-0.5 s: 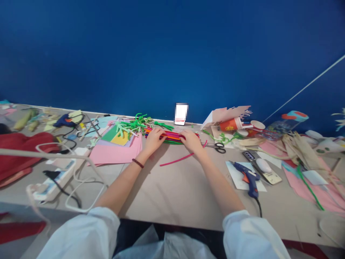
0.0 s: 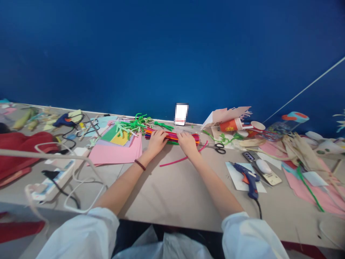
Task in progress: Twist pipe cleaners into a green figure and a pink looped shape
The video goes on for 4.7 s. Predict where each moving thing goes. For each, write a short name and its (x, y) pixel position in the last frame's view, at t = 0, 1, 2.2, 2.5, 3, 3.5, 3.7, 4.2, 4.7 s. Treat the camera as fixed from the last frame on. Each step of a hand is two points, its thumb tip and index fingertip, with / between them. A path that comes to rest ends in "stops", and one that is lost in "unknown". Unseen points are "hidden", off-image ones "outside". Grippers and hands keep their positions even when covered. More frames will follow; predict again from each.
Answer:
pink pipe cleaner: hidden hidden (173, 133) (182, 130) (177, 132) (177, 132) (178, 133) (168, 131) (170, 138)
left hand: (167, 138)/(169, 136) (173, 145)/(179, 140) unknown
right hand: (180, 138)/(179, 137) (179, 137)/(178, 135) (171, 138)/(171, 138) (192, 131)/(190, 132) (190, 134)/(189, 136) (185, 139)/(186, 137) (184, 141)/(185, 139) (190, 147)/(187, 147) (179, 149)/(176, 149)

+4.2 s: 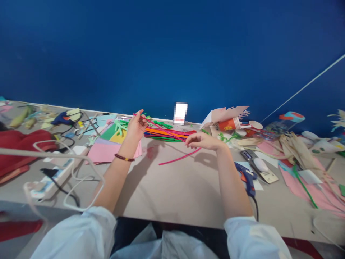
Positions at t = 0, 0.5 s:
left hand: (140, 111)/(142, 111) (158, 120)/(159, 116)
right hand: (189, 146)/(186, 146) (179, 148)/(175, 148)

